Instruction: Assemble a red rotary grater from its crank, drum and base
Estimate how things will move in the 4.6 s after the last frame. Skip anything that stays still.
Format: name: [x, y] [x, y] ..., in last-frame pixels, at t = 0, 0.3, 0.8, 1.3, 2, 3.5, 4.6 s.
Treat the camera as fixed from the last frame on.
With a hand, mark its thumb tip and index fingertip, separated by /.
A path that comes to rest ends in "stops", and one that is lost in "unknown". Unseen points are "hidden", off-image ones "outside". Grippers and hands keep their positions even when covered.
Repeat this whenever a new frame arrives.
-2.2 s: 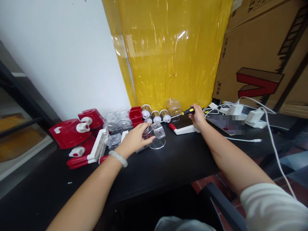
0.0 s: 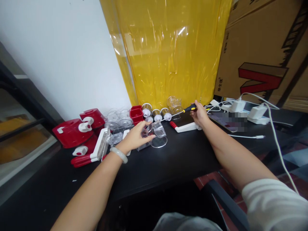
right hand: [195, 99]/[193, 104] [201, 100]/[194, 105] [196, 102]/[193, 104] [200, 99]/[193, 104] [196, 103]/[193, 102] stops

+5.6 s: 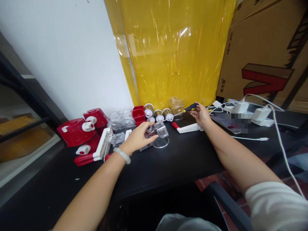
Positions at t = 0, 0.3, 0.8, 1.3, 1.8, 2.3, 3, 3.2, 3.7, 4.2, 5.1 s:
left hand: [157, 136]/[155, 124] [157, 136]/[155, 124] [157, 136]/[155, 124] [157, 136]/[155, 124] [157, 136]/[155, 124] [157, 136]/[155, 124] [157, 136]/[155, 124] [157, 136]/[154, 123] [157, 137]/[148, 125] [157, 137]/[151, 134] [157, 137]/[155, 130]
right hand: [196, 105]/[194, 103] [196, 103]/[193, 103] [197, 105]/[195, 104] [196, 105]/[195, 102] [198, 104]/[195, 103] [197, 101]/[197, 106] [198, 99]/[195, 101] [200, 101]/[196, 100] [196, 99]/[198, 100] [196, 104]/[196, 100] [196, 104]/[196, 102]

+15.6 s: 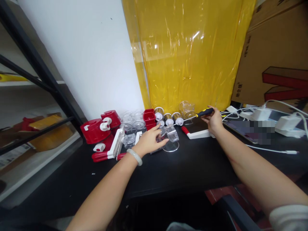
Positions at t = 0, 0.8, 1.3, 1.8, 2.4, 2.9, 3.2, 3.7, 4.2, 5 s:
right hand: [214, 106]/[208, 107] [213, 107]/[209, 105] [210, 105]/[209, 106] [209, 109]/[208, 105] [210, 108]/[209, 108] [206, 107]/[210, 107] [209, 106]/[210, 107] [208, 106]/[213, 110] [212, 107]/[212, 109] [212, 106]/[209, 106]

